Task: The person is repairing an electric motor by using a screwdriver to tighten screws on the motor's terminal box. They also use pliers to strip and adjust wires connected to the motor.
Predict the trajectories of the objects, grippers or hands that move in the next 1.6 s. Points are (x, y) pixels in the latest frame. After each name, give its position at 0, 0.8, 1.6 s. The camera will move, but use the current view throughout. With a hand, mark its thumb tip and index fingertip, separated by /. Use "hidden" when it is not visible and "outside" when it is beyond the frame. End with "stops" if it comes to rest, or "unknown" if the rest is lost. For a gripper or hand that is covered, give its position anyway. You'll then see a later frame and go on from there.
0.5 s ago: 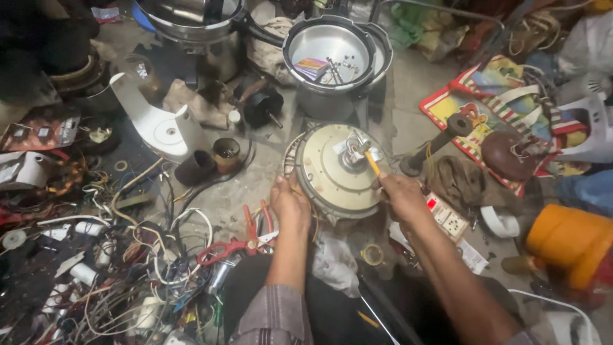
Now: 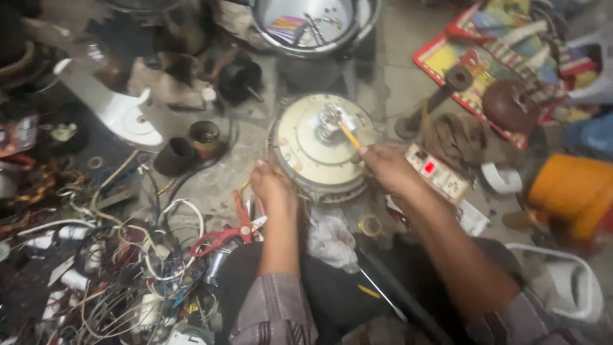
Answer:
yellow screwdriver with green handle: (362, 151) (372, 256) (372, 256)
thin yellow wire: (247, 182) (265, 195) (248, 172)
left hand: (258, 162)/(266, 155) (236, 178)/(242, 174) (235, 181)/(211, 182)
right hand: (363, 151)/(357, 163) (421, 167)/(434, 150) (393, 133)/(407, 111)

